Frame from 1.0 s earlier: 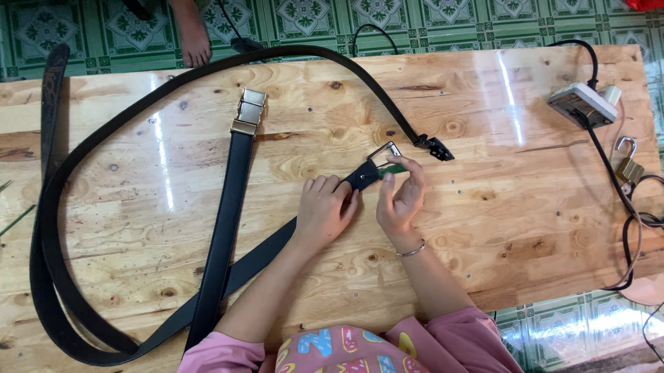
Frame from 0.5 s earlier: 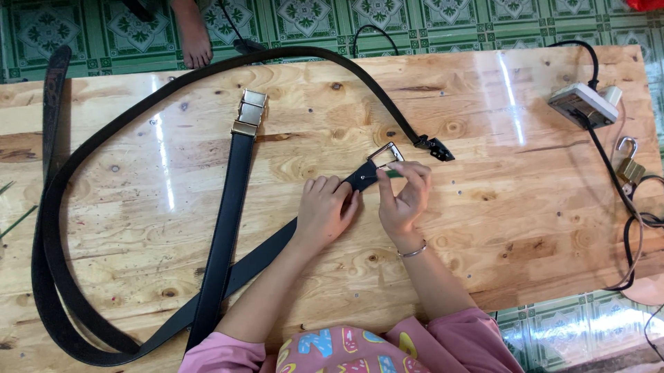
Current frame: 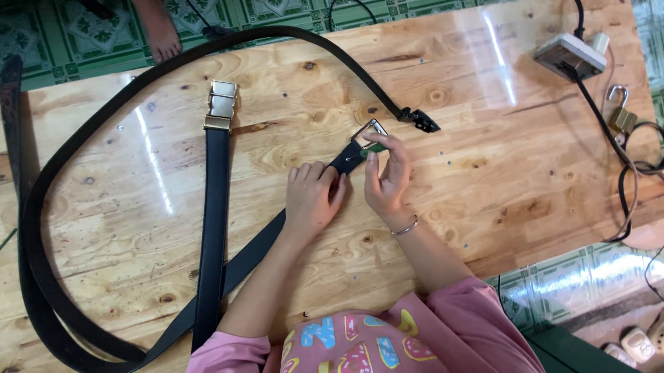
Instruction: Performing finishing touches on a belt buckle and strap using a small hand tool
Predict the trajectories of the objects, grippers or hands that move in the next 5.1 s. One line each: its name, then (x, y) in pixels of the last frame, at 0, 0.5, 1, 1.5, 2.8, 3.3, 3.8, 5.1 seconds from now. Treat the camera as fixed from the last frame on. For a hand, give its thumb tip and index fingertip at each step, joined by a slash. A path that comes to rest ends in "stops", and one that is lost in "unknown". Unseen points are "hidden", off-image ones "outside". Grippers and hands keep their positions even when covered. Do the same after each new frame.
right hand: (370, 150)/(380, 137) (363, 150)/(382, 137) (374, 157)/(381, 132) (377, 159)/(381, 135) (372, 157)/(385, 141) (363, 156)/(368, 149) (370, 164)/(371, 144) (379, 161)/(372, 142)

